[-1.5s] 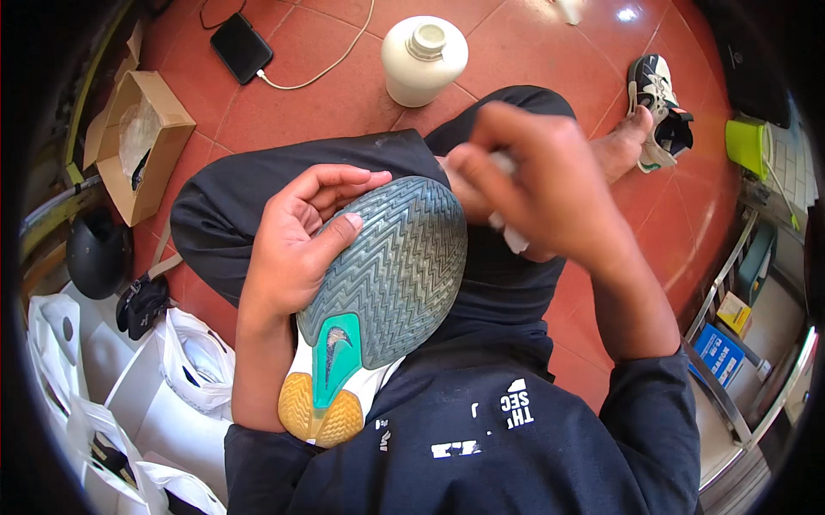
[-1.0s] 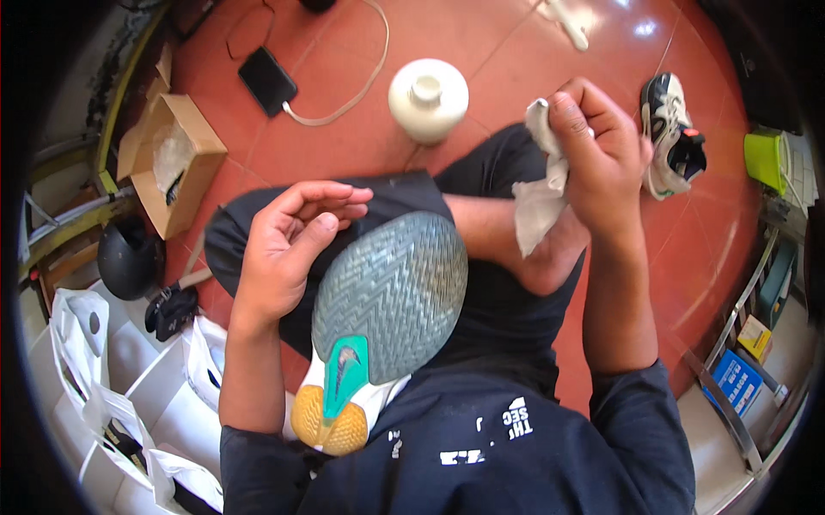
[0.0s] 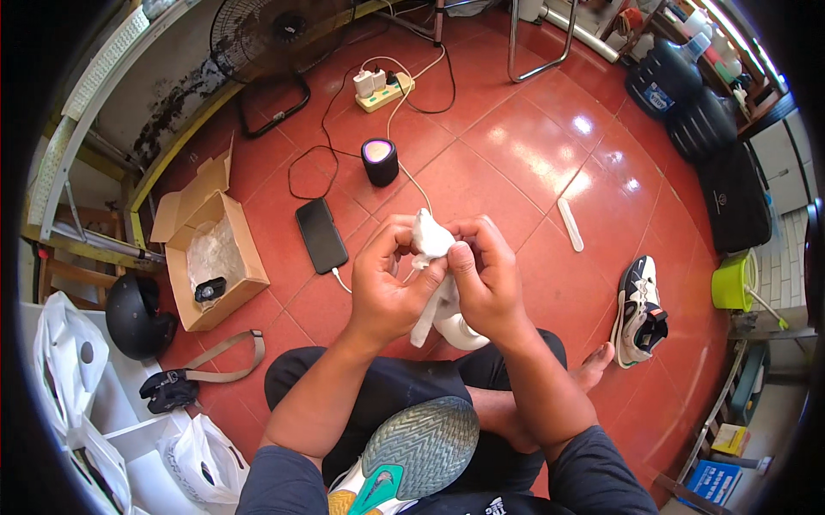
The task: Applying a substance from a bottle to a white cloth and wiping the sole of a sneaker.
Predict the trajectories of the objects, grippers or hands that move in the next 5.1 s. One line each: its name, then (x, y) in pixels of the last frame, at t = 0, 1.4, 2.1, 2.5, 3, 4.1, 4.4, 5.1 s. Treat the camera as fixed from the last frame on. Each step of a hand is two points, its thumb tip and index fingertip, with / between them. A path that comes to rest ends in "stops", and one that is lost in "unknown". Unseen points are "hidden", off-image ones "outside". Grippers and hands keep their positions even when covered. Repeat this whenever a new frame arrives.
white cloth: (433, 247) (435, 264) (427, 291) (433, 283) (418, 275) (427, 303) (417, 314) (429, 318)
small metal pick tool: hidden (475, 261) (489, 262) (491, 244) (487, 238) hidden hidden hidden
left hand: (444, 257)/(434, 244) (457, 273)/(445, 241) (432, 255)/(432, 262) (414, 232)/(426, 239) (379, 215)/(393, 221) (446, 266)/(447, 276) (445, 283)/(449, 287) (428, 274)/(436, 264)
right hand: (447, 245)/(443, 237) (442, 267)/(448, 260) (468, 267)/(478, 266) (462, 254)/(459, 246) (461, 247)/(461, 241) (445, 254)/(438, 250) (431, 274)/(422, 266) (443, 263)/(435, 279)

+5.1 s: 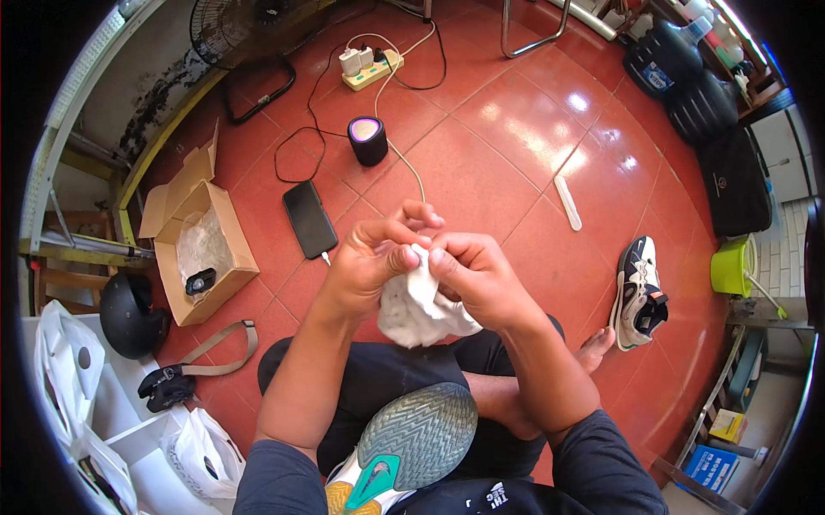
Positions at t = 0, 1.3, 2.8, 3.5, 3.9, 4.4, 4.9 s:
white cloth: (418, 304) (443, 275) (428, 236) (478, 249) (491, 288) (500, 293) (504, 304)
white plastic bottle: (466, 319) (466, 319) (466, 319) (466, 319) (474, 313) (495, 338) (503, 401)
left hand: (414, 258)/(424, 246) (413, 228)/(414, 237) (421, 228)/(427, 241) (448, 289)/(452, 244) (460, 332)/(478, 256) (443, 315)/(484, 260) (419, 313)/(526, 278)
right hand: (431, 245)/(423, 262) (453, 219)/(459, 206) (446, 208)/(456, 232) (497, 231)/(508, 247) (504, 273)/(513, 285) (528, 280)/(533, 294) (543, 291)/(539, 302)

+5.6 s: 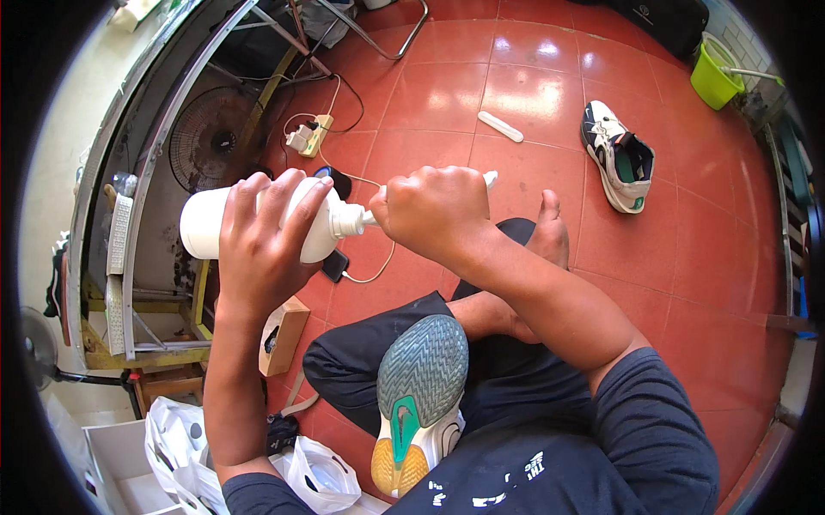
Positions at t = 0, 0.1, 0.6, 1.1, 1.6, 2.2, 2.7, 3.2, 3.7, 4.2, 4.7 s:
white cloth: (370, 218) (367, 217) (392, 223) (482, 289) (463, 335) (472, 342) (465, 354) (473, 352) (461, 370) stops
white plastic bottle: (267, 221) (265, 219) (358, 234) (415, 256) (408, 261) stops
left hand: (307, 241)/(326, 181) (314, 239)/(327, 181) (371, 260)/(345, 194) (426, 272)/(404, 223) (391, 295)/(364, 255) (412, 340)/(419, 313) (413, 340)/(420, 314) (414, 340)/(420, 315) (413, 340)/(418, 316) stops
right hand: (383, 193)/(411, 205) (382, 193)/(409, 205) (407, 202)/(424, 214) (486, 263)/(502, 269) (464, 311)/(487, 312) (476, 317)/(495, 317) (467, 329)/(491, 328) (477, 325)/(499, 325) (468, 348)/(490, 346) (467, 346)/(487, 343) (470, 352)/(493, 351)

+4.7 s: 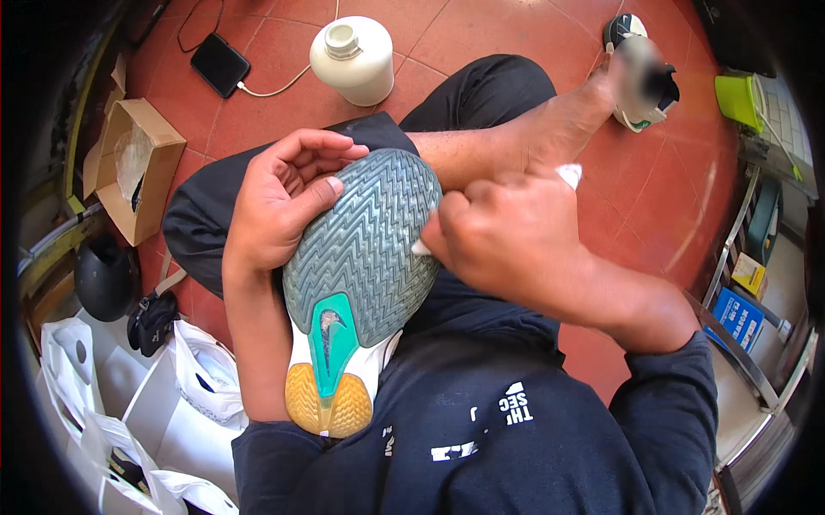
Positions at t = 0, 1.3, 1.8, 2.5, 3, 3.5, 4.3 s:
white cloth: (421, 247) (420, 252) (429, 252) (435, 244) (433, 253) (437, 244) (437, 236)
right hand: (439, 220)/(475, 225) (442, 229)/(472, 236) (451, 223)/(482, 233) (452, 224)/(481, 236) (453, 231)/(477, 237) (457, 222)/(483, 235) (460, 220)/(479, 230)

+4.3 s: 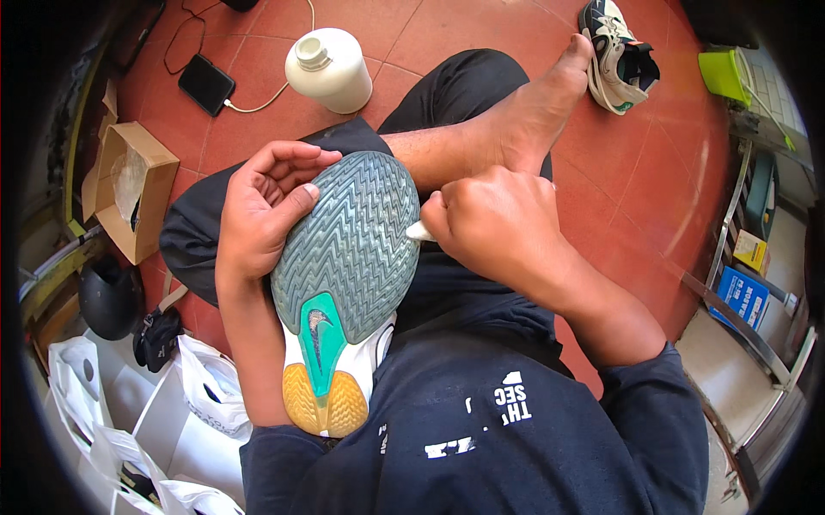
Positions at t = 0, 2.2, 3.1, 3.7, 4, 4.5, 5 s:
white cloth: (418, 232) (422, 256) (446, 240) (430, 220) (431, 217) (418, 230) (412, 239)
right hand: (438, 214)/(459, 223) (442, 226)/(464, 242) (460, 213)/(483, 229) (452, 186)/(468, 202) (456, 179)/(469, 194) (438, 203)/(464, 215) (434, 208)/(464, 219)

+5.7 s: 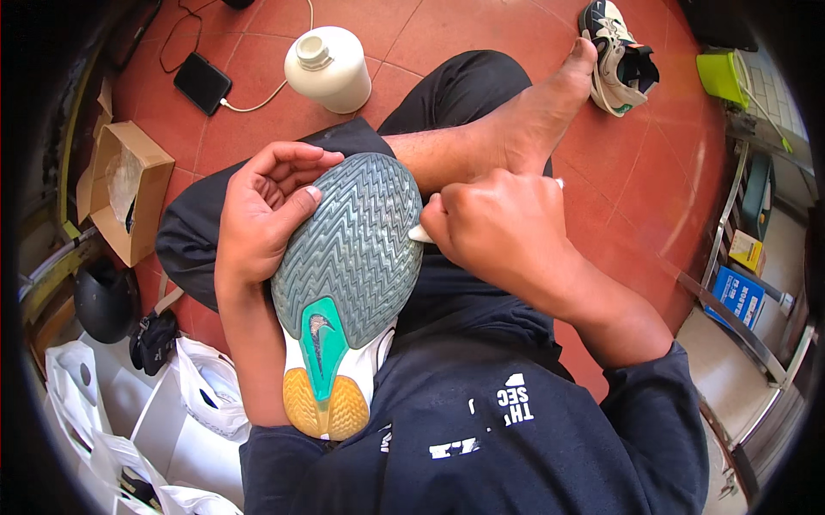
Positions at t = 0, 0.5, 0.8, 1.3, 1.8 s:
white cloth: (420, 233) (416, 243) (416, 234) (412, 250) (409, 252)
right hand: (443, 211)/(456, 218) (440, 227)/(457, 229) (438, 214)/(456, 218) (431, 223)/(462, 232) (428, 228)/(456, 235)

